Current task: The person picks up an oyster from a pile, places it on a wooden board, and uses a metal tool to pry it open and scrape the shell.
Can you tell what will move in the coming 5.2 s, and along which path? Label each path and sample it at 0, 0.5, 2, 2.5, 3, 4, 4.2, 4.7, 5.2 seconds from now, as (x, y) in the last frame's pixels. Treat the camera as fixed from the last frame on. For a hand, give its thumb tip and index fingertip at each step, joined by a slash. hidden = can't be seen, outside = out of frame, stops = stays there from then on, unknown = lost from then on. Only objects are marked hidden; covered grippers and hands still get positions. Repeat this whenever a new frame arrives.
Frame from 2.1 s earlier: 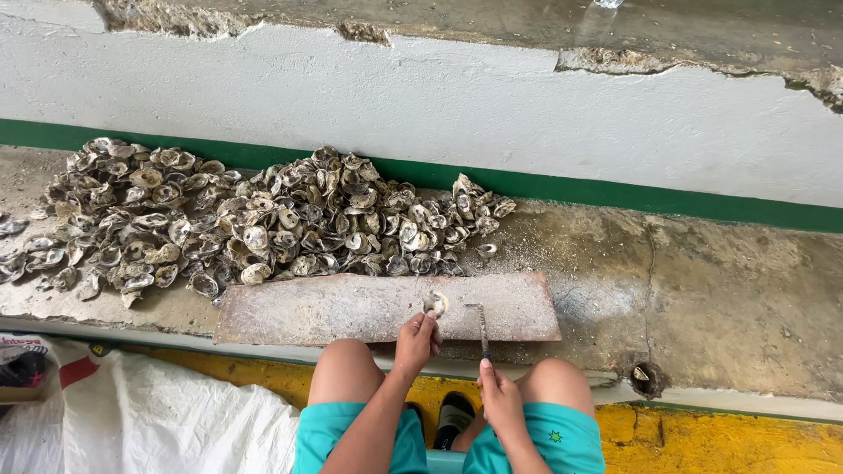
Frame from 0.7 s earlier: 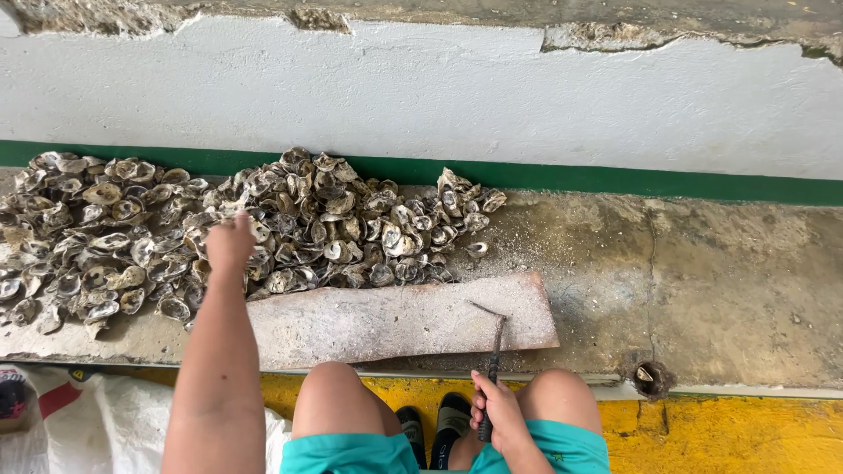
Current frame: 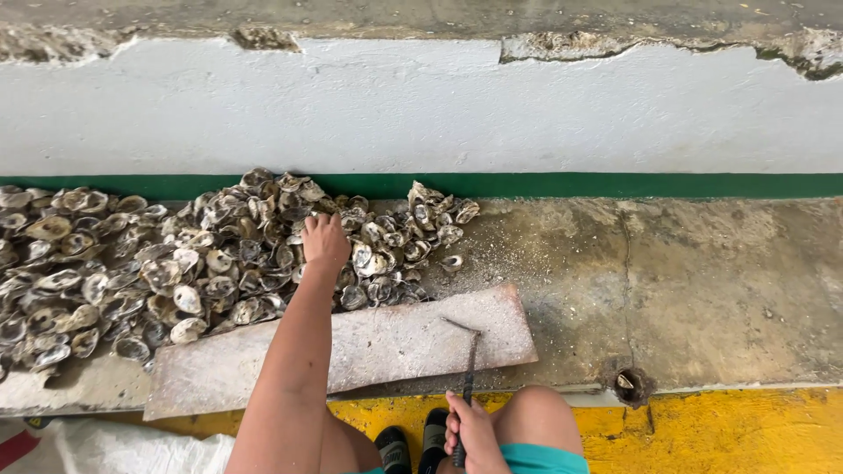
metal pick tool with black handle: (470, 373) (465, 364) (455, 369) (450, 372) (449, 376) (451, 367) (458, 376) (467, 396) (461, 413)
dark grey oyster shell: hidden hidden (363, 214) (366, 218) (363, 211) (383, 217) (377, 283) (390, 359) (391, 354)
left hand: (340, 234)/(336, 216) (370, 234)/(378, 228) (325, 213)/(334, 193) (357, 227)/(364, 211) (358, 218)/(355, 201) (368, 209)/(377, 216) (377, 284)/(381, 290) (381, 374)/(379, 372) (385, 352)/(381, 356)
right hand: (450, 394)/(456, 411) (444, 385)/(448, 402) (432, 397)/(436, 408) (426, 407)/(432, 417) (426, 415)/(432, 422) (428, 399)/(433, 408) (438, 404)/(446, 420) (460, 426)/(465, 448) (461, 447)/(472, 461)

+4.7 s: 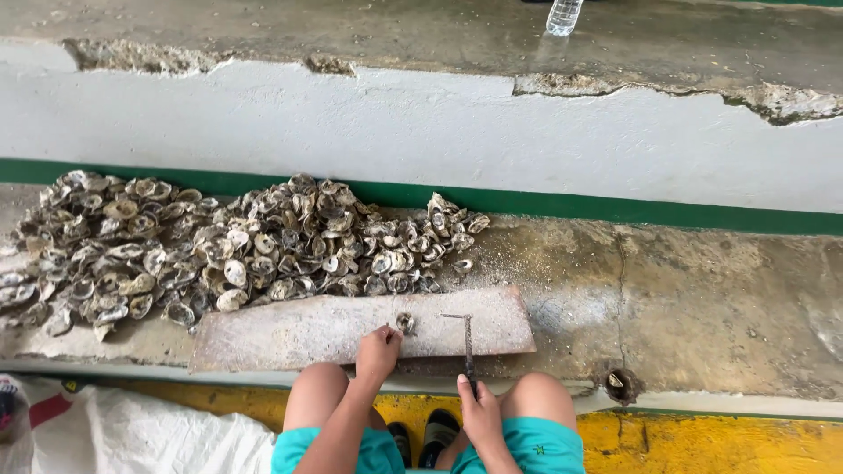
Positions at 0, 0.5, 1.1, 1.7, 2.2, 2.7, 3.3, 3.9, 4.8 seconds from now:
metal pick tool with black handle: (469, 355) (463, 367) (450, 378) (450, 376) stops
dark grey oyster shell: (406, 323) (406, 322) (414, 335) (421, 337) stops
left hand: (398, 333)/(395, 334) (401, 319)/(397, 324) (405, 333)/(404, 340) (415, 336)/(411, 345) stops
right hand: (462, 378)/(464, 400) (462, 392)/(470, 409) (450, 398)/(460, 411) stops

